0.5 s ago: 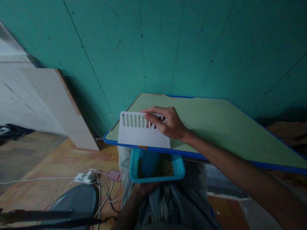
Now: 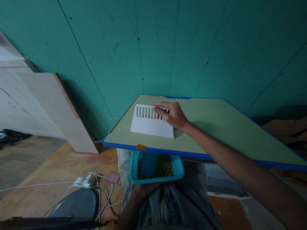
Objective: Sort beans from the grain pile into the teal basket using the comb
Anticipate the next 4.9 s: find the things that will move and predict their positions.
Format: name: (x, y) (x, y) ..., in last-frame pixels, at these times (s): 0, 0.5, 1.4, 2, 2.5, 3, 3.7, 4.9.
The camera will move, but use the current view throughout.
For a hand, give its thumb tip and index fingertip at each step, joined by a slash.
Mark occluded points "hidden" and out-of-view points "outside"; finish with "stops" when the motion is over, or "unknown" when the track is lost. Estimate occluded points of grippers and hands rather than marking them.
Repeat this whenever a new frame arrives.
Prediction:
white slotted plastic comb: (152, 121) (166, 108) (199, 113) (197, 117) (186, 115) (180, 120) (179, 119) (177, 122)
right hand: (155, 109)/(151, 107) (171, 94)/(168, 94) (199, 99)/(194, 98) (196, 101)/(191, 100) (190, 100)/(186, 100) (184, 106)/(180, 105) (184, 106)/(179, 105) (182, 110)/(176, 108)

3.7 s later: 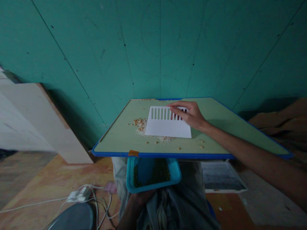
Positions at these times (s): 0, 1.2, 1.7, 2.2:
white slotted plastic comb: (168, 122) (166, 125) (164, 127) (162, 128)
left hand: (155, 180)/(156, 168) (151, 175)/(154, 166) (147, 171)/(155, 165) (154, 179)/(157, 169)
right hand: (171, 109)/(167, 108) (169, 113)/(164, 111) (166, 114)/(161, 112) (165, 116)/(159, 112)

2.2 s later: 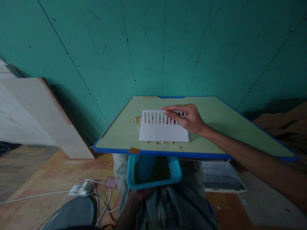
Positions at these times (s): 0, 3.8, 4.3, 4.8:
white slotted plastic comb: (164, 127) (169, 117) (199, 96) (175, 110)
right hand: (167, 114)/(161, 110) (175, 102)/(170, 101) (209, 84)/(207, 83) (182, 98)/(179, 96)

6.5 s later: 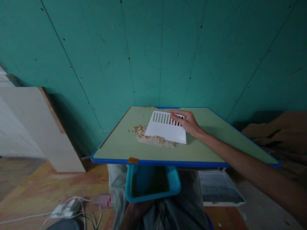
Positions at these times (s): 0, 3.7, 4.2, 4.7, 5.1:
white slotted plastic comb: (167, 127) (153, 139) (153, 141) stops
right hand: (171, 116)/(168, 113) (157, 127)/(152, 123) (156, 128)/(152, 124) stops

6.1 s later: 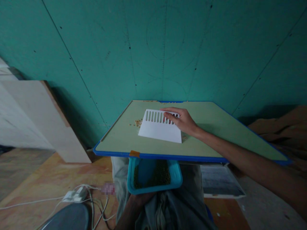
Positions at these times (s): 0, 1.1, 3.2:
right hand: (165, 114)/(161, 111) (169, 109)/(164, 106) (167, 112)/(162, 109)

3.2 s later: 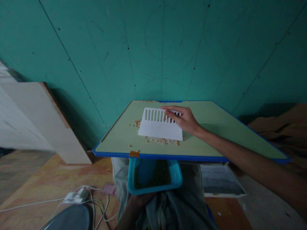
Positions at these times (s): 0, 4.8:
left hand: (155, 188)/(157, 175) (143, 172)/(158, 168)

